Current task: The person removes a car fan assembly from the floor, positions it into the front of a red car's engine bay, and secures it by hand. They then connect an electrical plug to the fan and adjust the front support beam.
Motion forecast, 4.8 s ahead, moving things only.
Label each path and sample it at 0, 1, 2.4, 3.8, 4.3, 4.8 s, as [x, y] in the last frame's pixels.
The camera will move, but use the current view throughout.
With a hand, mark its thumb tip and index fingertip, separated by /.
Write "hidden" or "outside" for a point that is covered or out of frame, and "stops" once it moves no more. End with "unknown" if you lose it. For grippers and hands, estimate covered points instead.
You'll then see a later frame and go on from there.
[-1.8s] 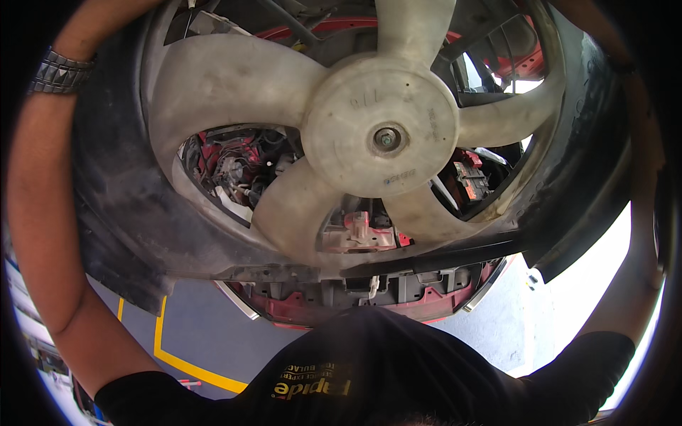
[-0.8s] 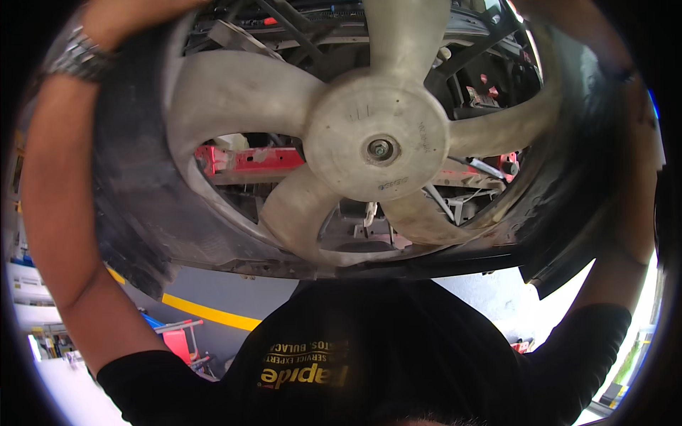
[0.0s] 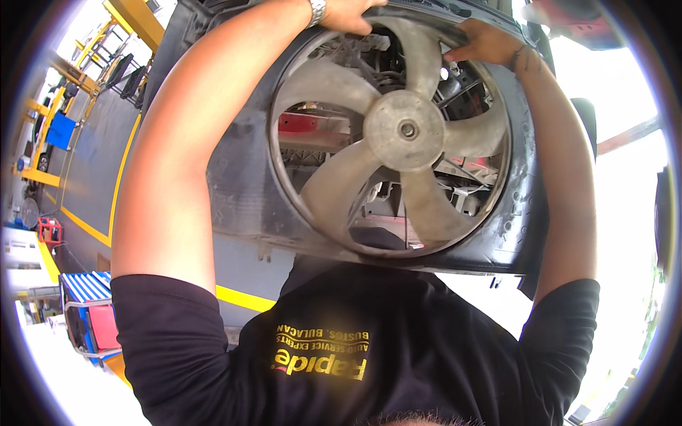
radiator fan assembly with black shroud: [386, 130] [395, 137] [401, 134] [404, 143] [401, 130] [397, 130]
left hand: [364, 31]/[373, 9] [386, 26]/[387, 12] [368, 166]/[411, 88] [370, 166]/[420, 111] [344, 173]/[340, 112] [348, 176]/[329, 121]
right hand: [449, 57]/[455, 38] [458, 67]/[459, 52] [411, 190]/[445, 105] [405, 183]/[450, 109] [447, 175]/[458, 142] [448, 166]/[460, 137]

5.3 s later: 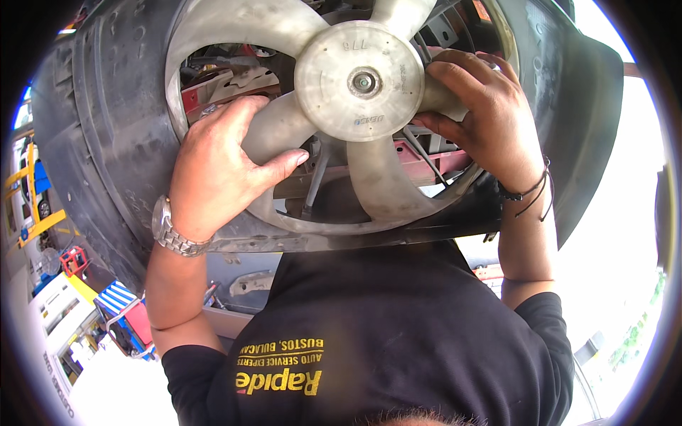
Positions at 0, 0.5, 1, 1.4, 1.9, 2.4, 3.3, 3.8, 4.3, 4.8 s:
radiator fan assembly with black shroud: [346, 85] [348, 85] [346, 81] [347, 82] [353, 96] [352, 104] [359, 99] [362, 96] [352, 84] [347, 79]
left hand: [301, 157]/[265, 104] [291, 153]/[266, 102] [284, 149]/[262, 96] [285, 145]/[262, 94] [297, 135]/[357, 79] [299, 128]/[359, 87] [310, 134]/[362, 86] [314, 121]/[356, 88] [310, 116]/[366, 41] [317, 115]/[369, 19]
right hand: [425, 114]/[434, 70] [429, 112]/[434, 70] [426, 114]/[430, 70] [425, 115]/[430, 72] [423, 114]/[431, 74] [421, 115]/[432, 76] [422, 115]/[433, 77] [421, 114]/[433, 77] [407, 126]/[428, 60] [377, 134]/[415, 41]

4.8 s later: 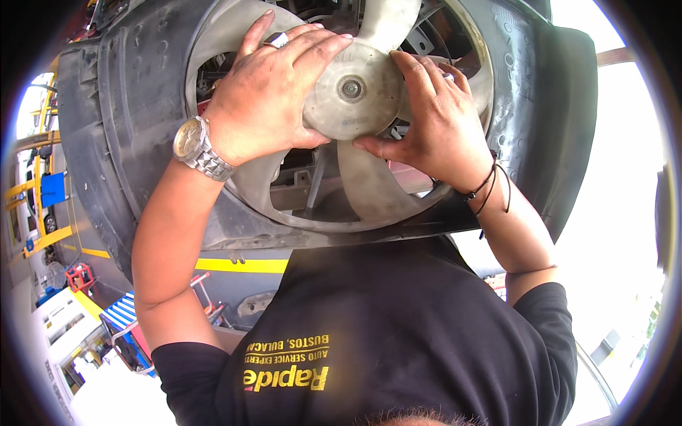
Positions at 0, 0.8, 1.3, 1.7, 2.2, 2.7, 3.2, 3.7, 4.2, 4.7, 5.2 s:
radiator fan assembly with black shroud: [339, 93] [340, 104] [341, 105] [341, 105] [341, 106] [342, 105] [346, 97] [349, 97] [353, 97] [341, 93] [343, 94]
left hand: [315, 128]/[353, 37] [314, 136]/[351, 82] [316, 133]/[350, 84] [316, 133]/[350, 85] [317, 134]/[353, 84] [317, 134]/[353, 86] [322, 133]/[357, 69] [332, 135]/[352, 61] [332, 133]/[356, 61] [312, 143]/[328, 71] [320, 146]/[342, 64]
right hand: [369, 142]/[396, 53] [373, 137]/[398, 56] [374, 139]/[399, 56] [373, 138]/[399, 56] [375, 138]/[400, 57] [375, 138]/[400, 56] [378, 139]/[405, 58] [381, 140]/[408, 59] [385, 140]/[412, 61] [366, 153]/[388, 68] [371, 150]/[391, 66]

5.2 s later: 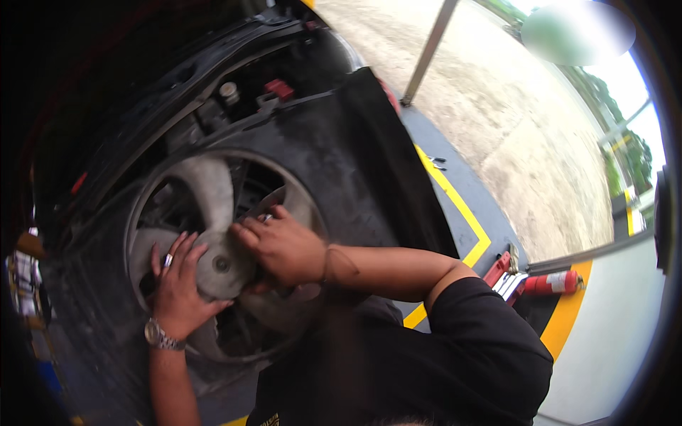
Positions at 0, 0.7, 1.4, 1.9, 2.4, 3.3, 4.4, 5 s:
radiator fan assembly with black shroud: [217, 264] [218, 265] [229, 254] [165, 114] [500, 74] [473, 338] [410, 296] [418, 281]
red metal radiator support beam: [225, 334] [225, 334] [225, 334] [225, 334] [179, 283] [201, 267] [209, 297] [232, 316]
left hand: [226, 304]/[203, 246] [218, 400]/[202, 390] [232, 362]/[233, 340] [86, 281]/[97, 235] [196, 306]/[164, 242] [198, 303]/[190, 262] [198, 338]/[196, 291] [233, 369]/[219, 328]
right hand: [259, 290]/[235, 225] [205, 166]/[207, 130] [193, 160]/[201, 123] unknown

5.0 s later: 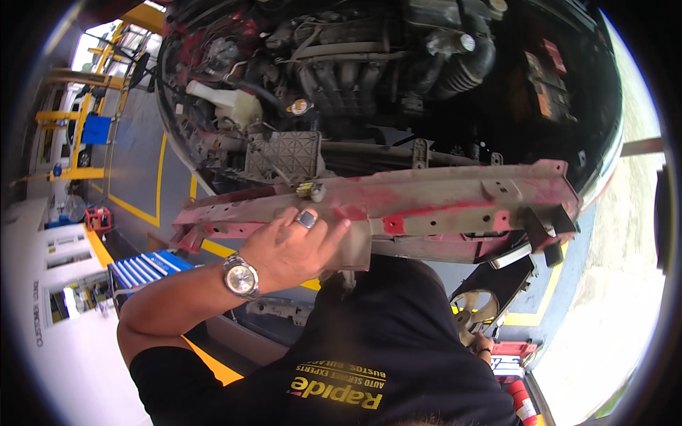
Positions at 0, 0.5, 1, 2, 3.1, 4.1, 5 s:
radiator fan assembly with black shroud: [485, 301] [492, 288] [490, 288] [492, 293] [485, 298] [490, 320] [478, 334]
red metal radiator support beam: [357, 213] [361, 216] [361, 193] [343, 197] [338, 177] [346, 194] [346, 209]
left hand: [314, 266]/[342, 222] [320, 253]/[338, 221] [326, 219]/[350, 197] [333, 238]/[348, 223] [317, 214]/[289, 154] [293, 219]/[292, 185] [310, 169]/[314, 152]
right hand: [474, 330]/[483, 336] [485, 316]/[491, 318] [475, 318]/[479, 321] [476, 326]/[480, 332] [459, 337]/[470, 333] [451, 354]/[453, 358] [452, 354]/[450, 357]

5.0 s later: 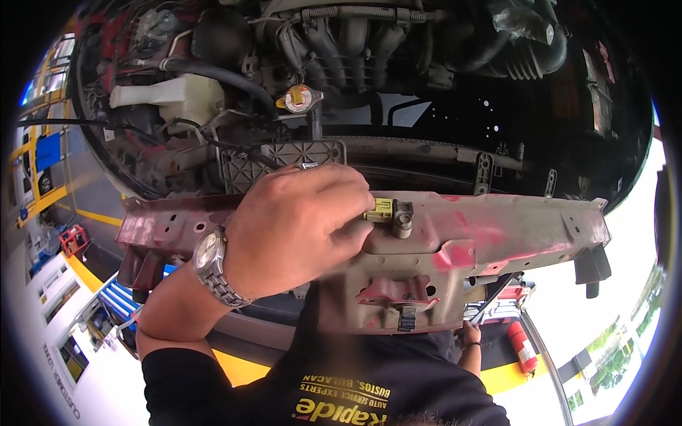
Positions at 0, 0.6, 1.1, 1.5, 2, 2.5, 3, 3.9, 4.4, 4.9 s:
radiator fan assembly with black shroud: [488, 298] [493, 296] [487, 295] [492, 294] [492, 286] [484, 289] [481, 295] [457, 273] [448, 267] [415, 321]
red metal radiator support beam: [389, 245] [389, 223] [389, 221] [391, 217] [388, 213] [390, 213] [388, 216] [399, 163] [356, 57] [441, 95]
left hand: [354, 227]/[360, 204] [360, 202]/[361, 173] [358, 199]/[358, 173] [362, 189]/[359, 166] [364, 180]/[362, 159] [362, 186]/[360, 166] [357, 190]/[357, 168] [315, 124]/[335, 112] [273, 61]/[283, 45] [469, 111]/[497, 71]
right hand: [466, 318]/[464, 320] [460, 320]/[461, 321] [457, 320]/[459, 322] [458, 323]/[460, 326] [457, 317]/[458, 319] [451, 322]/[454, 323] [447, 329]/[450, 330] [441, 300]/[450, 305] [429, 291]/[433, 295] [388, 338]/[389, 340]

